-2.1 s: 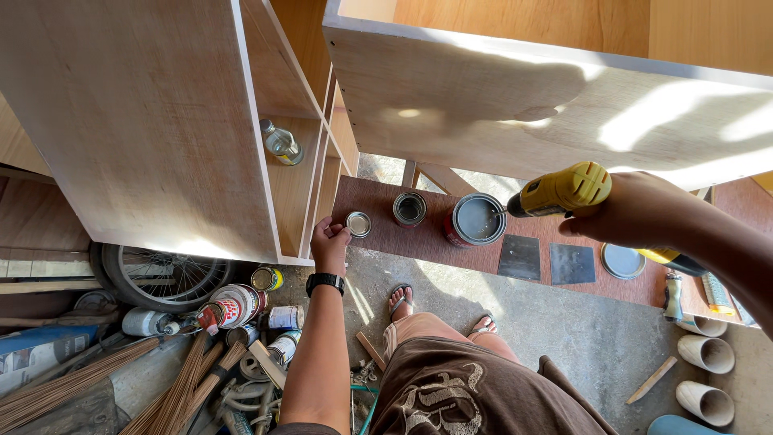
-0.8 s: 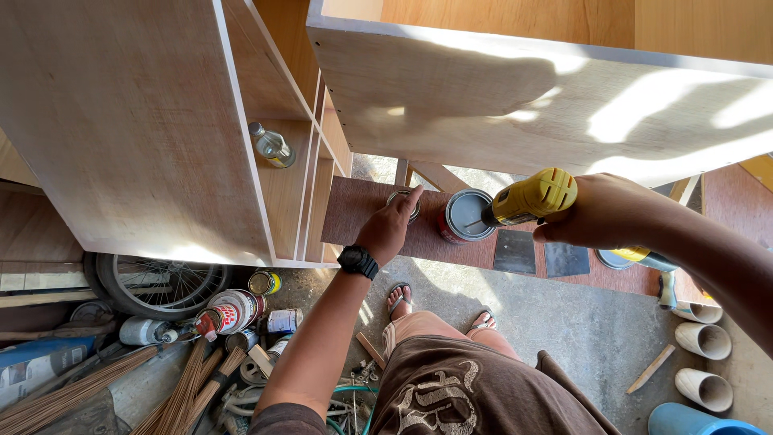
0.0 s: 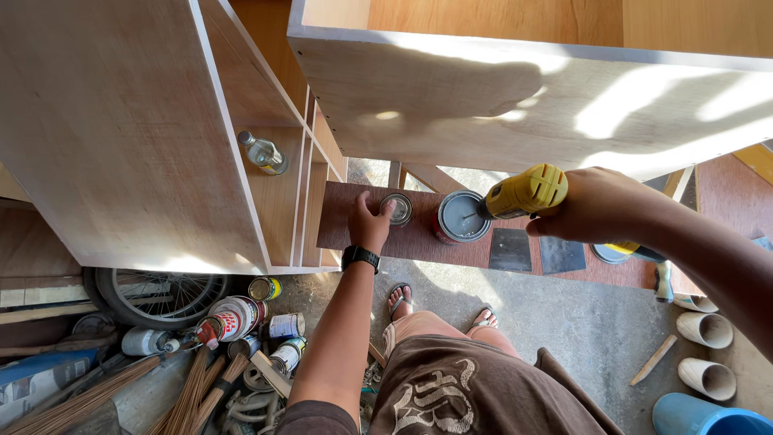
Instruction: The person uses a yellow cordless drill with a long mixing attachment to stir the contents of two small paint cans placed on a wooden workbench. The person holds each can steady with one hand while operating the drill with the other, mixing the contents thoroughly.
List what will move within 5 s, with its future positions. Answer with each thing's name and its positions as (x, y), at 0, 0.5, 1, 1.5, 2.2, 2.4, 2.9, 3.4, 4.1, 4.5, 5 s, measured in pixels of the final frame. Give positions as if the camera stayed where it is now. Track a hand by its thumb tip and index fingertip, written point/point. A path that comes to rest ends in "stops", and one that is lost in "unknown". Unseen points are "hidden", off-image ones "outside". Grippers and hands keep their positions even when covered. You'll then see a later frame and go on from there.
yellow cordless drill with mixing attachment: (531, 193) (528, 192) (539, 189) (526, 176) (499, 192) (513, 194) (537, 178) (517, 176) (558, 179) (587, 154) (612, 147)
left hand: (391, 201)/(368, 193) (396, 197)/(381, 187) (400, 201)/(386, 185) (491, 238)/(440, 203) (485, 236)/(452, 202) stops
right hand: (533, 231)/(535, 205) (523, 228)/(540, 211) (537, 224)/(553, 209) (527, 212)/(548, 196) (502, 220)/(530, 206) (521, 217)/(546, 212) (551, 205)/(562, 201) (523, 202)/(540, 195) (563, 219)/(558, 197) (587, 203)/(575, 180) (606, 203)/(610, 182)

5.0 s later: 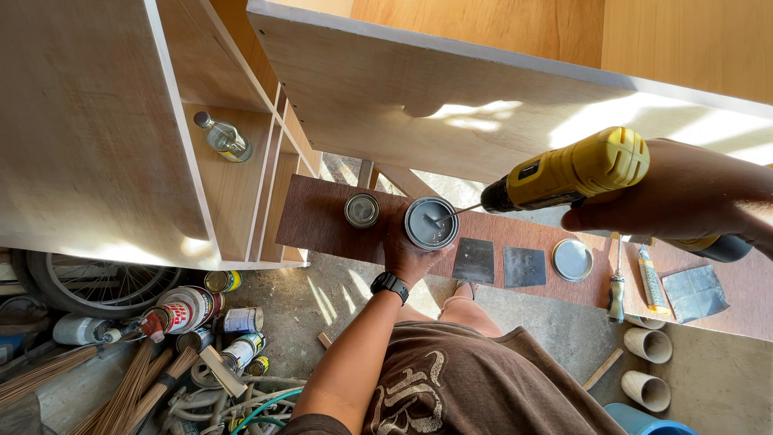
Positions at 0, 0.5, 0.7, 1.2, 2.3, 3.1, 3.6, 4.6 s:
yellow cordless drill with mixing attachment: (583, 169) (575, 175) (567, 176) (556, 179) (538, 186) (527, 187) (536, 182) (519, 187)
right hand: (572, 226)/(578, 204) (566, 228)/(567, 200) (562, 230)/(556, 204) (553, 230)/(542, 200) (534, 234)/(530, 204) (526, 231)/(521, 208) (535, 227)/(533, 201) (517, 231)/(517, 207)

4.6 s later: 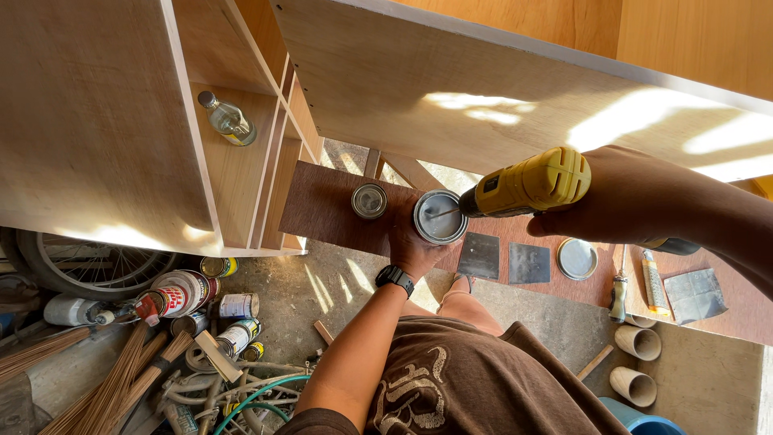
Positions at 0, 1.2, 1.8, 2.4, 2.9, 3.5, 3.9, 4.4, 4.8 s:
yellow cordless drill with mixing attachment: (540, 184) (545, 196) (515, 189) (515, 180) (523, 182) (515, 198) (511, 198) (506, 196) (507, 183)
right hand: (536, 230)/(536, 205) (544, 239)/(524, 204) (515, 232)/(507, 204) (519, 220)/(510, 192) (525, 221)/(514, 195) (520, 237)/(520, 218) (516, 236)/(510, 216) (510, 233)/(509, 213) (509, 221)/(503, 195)

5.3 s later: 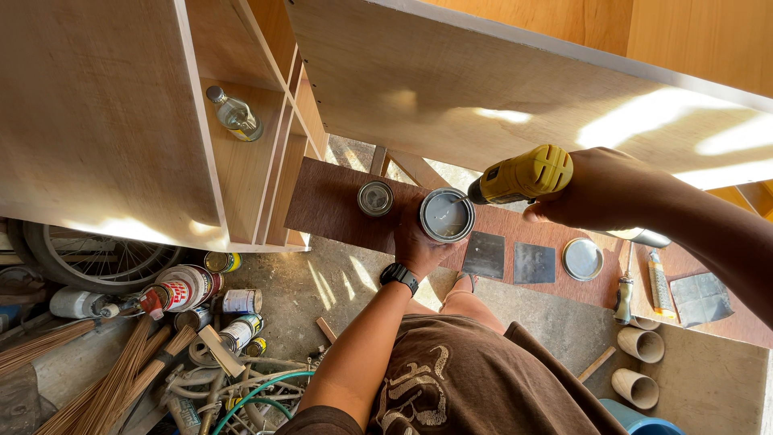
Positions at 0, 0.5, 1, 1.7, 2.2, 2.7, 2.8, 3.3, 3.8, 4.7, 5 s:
yellow cordless drill with mixing attachment: (529, 176) (541, 187) (536, 204) (511, 200) (509, 185) (523, 176) (526, 175) (535, 179) (537, 192) (521, 201) (526, 192)
right hand: (531, 215)/(520, 189) (549, 223)/(530, 204) (536, 244)/(535, 224) (514, 239)/(510, 213) (512, 223)/(510, 200) (519, 209)/(533, 197) (526, 213)/(514, 184) (543, 213)/(523, 194) (544, 223)/(533, 209) (526, 241)/(523, 215) (529, 233)/(522, 207)

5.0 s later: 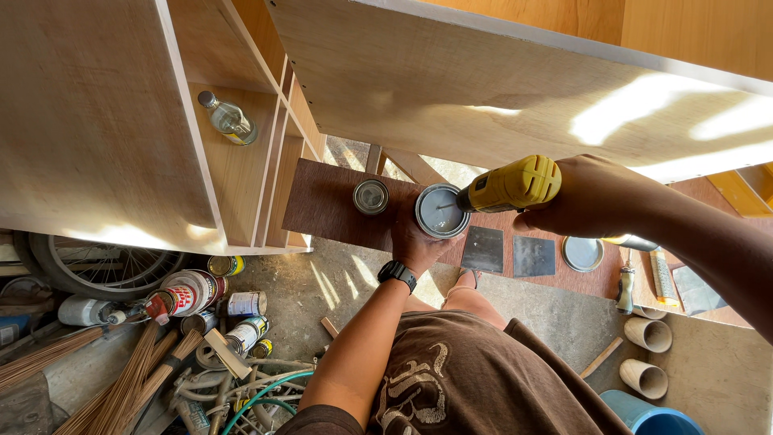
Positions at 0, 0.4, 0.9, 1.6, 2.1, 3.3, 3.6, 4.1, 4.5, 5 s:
yellow cordless drill with mixing attachment: (518, 185) (527, 188) (524, 196) (532, 188) (542, 183) (518, 186) (506, 174) (528, 172) (527, 192) (506, 192)
right hand: (521, 225)/(515, 200) (534, 222)/(526, 200) (529, 238)/(525, 209) (536, 229)/(530, 205) (544, 228)/(526, 193) (521, 231)/(516, 197) (509, 216)/(505, 184) (529, 212)/(517, 181) (532, 228)/(528, 206) (512, 229)/(503, 201)

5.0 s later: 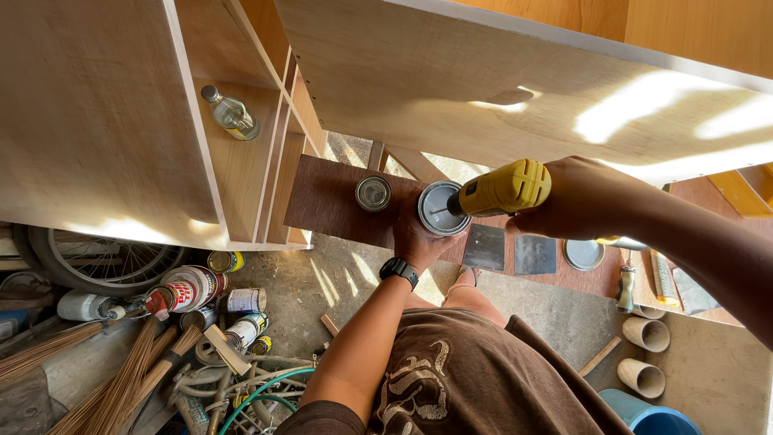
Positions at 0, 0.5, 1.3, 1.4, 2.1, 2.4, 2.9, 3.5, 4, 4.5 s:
yellow cordless drill with mixing attachment: (508, 190) (517, 171) (518, 200) (515, 197) (538, 188) (533, 194) (520, 184) (503, 183) (527, 173) (525, 195)
right hand: (514, 227)/(505, 199) (519, 209)/(513, 184) (524, 237)/(524, 213) (520, 236)/(521, 211) (542, 225)/(535, 203) (535, 233)/(537, 210) (523, 222)/(518, 197) (510, 221)/(509, 197) (527, 213)/(520, 186) (528, 236)/(519, 207)

